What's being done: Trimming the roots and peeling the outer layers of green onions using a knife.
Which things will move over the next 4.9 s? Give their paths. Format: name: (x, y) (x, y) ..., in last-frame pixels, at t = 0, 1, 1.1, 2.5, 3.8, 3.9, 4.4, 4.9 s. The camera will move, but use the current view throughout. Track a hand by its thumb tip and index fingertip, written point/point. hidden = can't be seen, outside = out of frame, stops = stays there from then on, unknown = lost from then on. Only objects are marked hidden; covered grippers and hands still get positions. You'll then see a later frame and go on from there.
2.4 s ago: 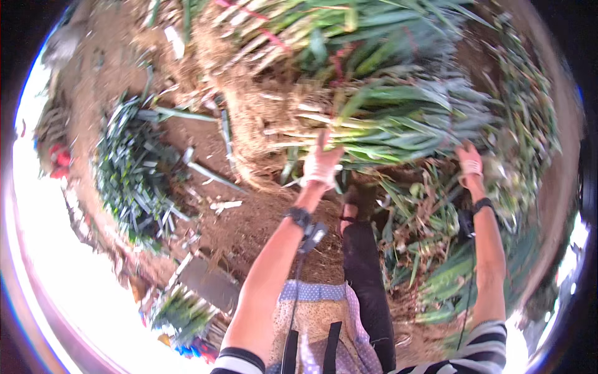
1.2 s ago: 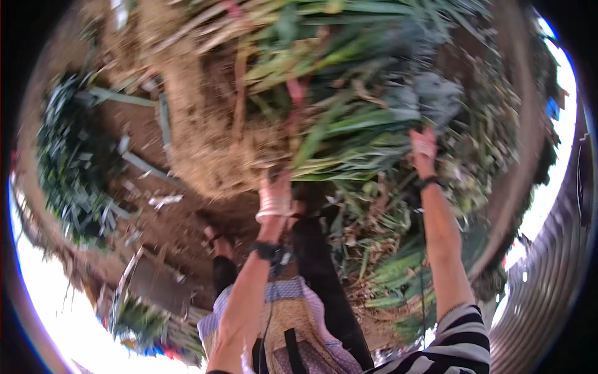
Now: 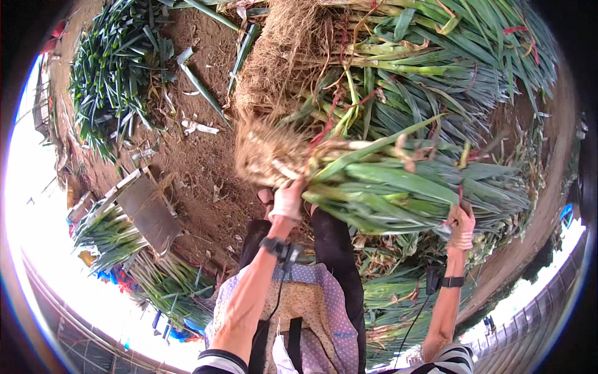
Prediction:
tied bundle of green onions: (383, 182) (188, 156) (185, 156) (179, 135) (179, 135) hidden hidden hidden
tied bundle of green onions: (392, 108) (392, 108) (392, 108) (393, 124) (231, 137) (206, 119) (175, 158) (162, 154)
left hand: (304, 187)/(301, 178) (203, 242)/(209, 240) (203, 236)/(208, 235) (323, 119)/(325, 101) (206, 261)/(210, 263) (200, 266)/(204, 264) (195, 242)/(194, 239) (219, 228)/(222, 226)
right hand: (458, 205)/(455, 203) (223, 208)/(223, 201) (235, 205)/(236, 198) (426, 137)/(421, 137) (200, 253)/(190, 231) (167, 264)/(154, 240) (257, 220)/(259, 209) (340, 219)/(344, 211)

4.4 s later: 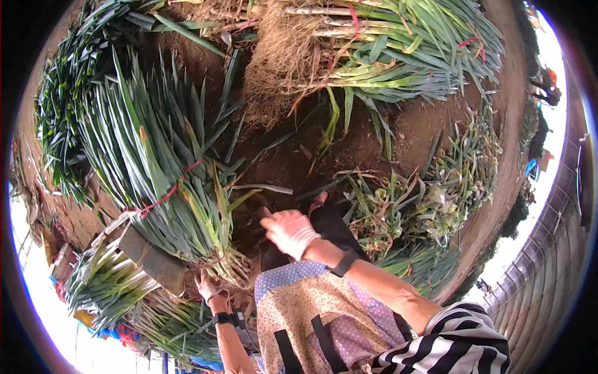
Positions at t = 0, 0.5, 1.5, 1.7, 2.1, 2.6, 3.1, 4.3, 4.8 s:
tied bundle of green onions: (168, 192) (159, 189) (173, 180) stops
left hand: (203, 272)/(200, 270) (226, 252)/(227, 250) (223, 261)/(224, 257) (224, 258)/(226, 255) (235, 253)/(237, 248) (235, 250)/(237, 248) (221, 237)/(223, 235) (226, 250)/(230, 249) (239, 253)/(242, 252)
right hand: (271, 233)/(270, 223) (338, 217)/(339, 210) (382, 248)/(382, 235) (378, 245)/(379, 234) (384, 213)/(386, 203) (380, 223)/(382, 218) (370, 239)/(372, 236) (369, 244)/(370, 239) (389, 234)/(388, 229)

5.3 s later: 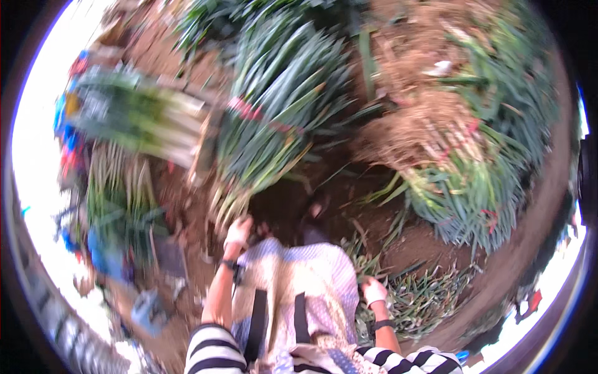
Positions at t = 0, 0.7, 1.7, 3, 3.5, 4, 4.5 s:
tied bundle of green onions: (266, 126) (266, 126) (258, 142) (270, 162) (264, 168) (297, 174) (315, 182)
red plastic tie string: hidden (226, 188) (226, 188) (235, 193) (244, 201) (272, 209) (285, 222)
left hand: (249, 222)/(249, 220) (225, 244)/(226, 242) (219, 203)/(214, 200) (225, 203)/(227, 198) (248, 226)/(251, 213) (271, 236)/(278, 229) (270, 210)/(274, 203)
right hand: (363, 284)/(365, 280) (345, 289)/(351, 284) (313, 257)/(318, 251) (265, 188)/(283, 176) (282, 207)/(296, 205) (284, 229)/(294, 227) (283, 226)/(295, 227)

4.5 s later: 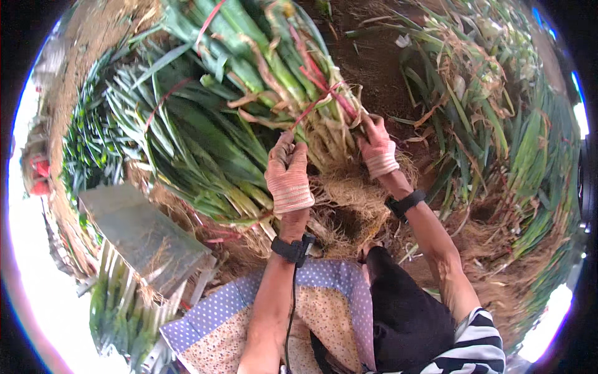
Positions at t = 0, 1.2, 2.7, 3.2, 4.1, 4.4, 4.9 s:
tied bundle of green onions: (271, 65) (289, 75) (293, 119) stops
red plastic tie string: (320, 101) (364, 191) (289, 99) (270, 103) (267, 112) (267, 112) (292, 101)
left hand: (301, 145)/(290, 135) (327, 285)/(320, 294) (239, 230)/(240, 226) (226, 240)/(232, 238) (333, 224)/(321, 223) (298, 201)/(276, 189) (288, 118)/(278, 117)
right hand: (359, 139)/(360, 112) (343, 139)/(348, 117) (373, 124)/(373, 104) (367, 119)/(369, 102) (366, 127)/(374, 106) (362, 134)/(366, 111) (367, 133)/(373, 110)

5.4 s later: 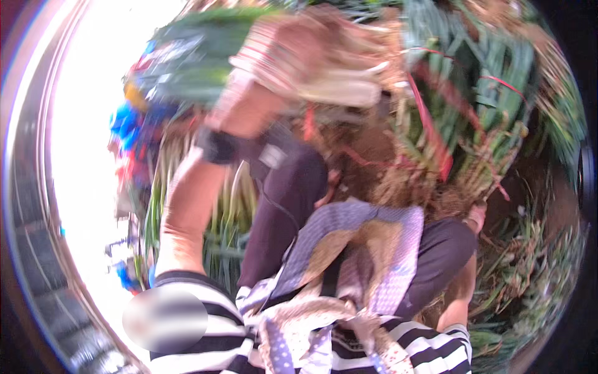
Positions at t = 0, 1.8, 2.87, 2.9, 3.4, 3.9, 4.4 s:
long knife with red-wrapped handle: hidden (264, 121) (263, 122) (265, 122) (198, 145) (268, 168) (496, 270)
left hand: (324, 66)/(328, 59) (262, 136)/(258, 134) (265, 133)/(256, 134) (266, 132)/(257, 132) (198, 150)/(187, 145) (239, 176)/(240, 169) (451, 348)/(466, 365)
right hand: (481, 208)/(482, 207) (460, 255)/(460, 256) (453, 259)/(452, 262) (453, 261)/(452, 263) (451, 295)/(450, 297) (466, 299)/(485, 290) (446, 323)/(491, 307)

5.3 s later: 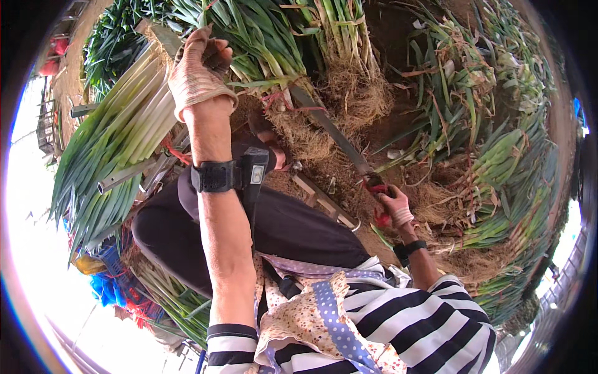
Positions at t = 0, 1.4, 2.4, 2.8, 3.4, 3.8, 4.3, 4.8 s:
long knife with red-wrapped handle: (360, 166) (354, 162) (312, 151) (391, 194) (269, 50) (71, 259) (189, 286) (130, 234)
red plastic tie string: (280, 95) (280, 95) (276, 84) (263, 97) (248, 113) (240, 122) stops
single green onion: hidden hidden hidden hidden hidden hidden (271, 61) (284, 38)
left hand: (195, 36)/(203, 32) (222, 39)/(233, 34) (233, 35)/(247, 31) (228, 33)/(238, 29) (302, 114)/(307, 85) (68, 250)/(69, 228) (195, 277)/(196, 275) (126, 254)/(125, 246)
right hand: (379, 195)/(380, 187) (356, 182)/(356, 177) (328, 161)/(324, 161) (389, 213)/(388, 210) (323, 150)/(344, 72) (335, 86)/(329, 85) (281, 96)/(290, 89) (299, 68)/(310, 64)

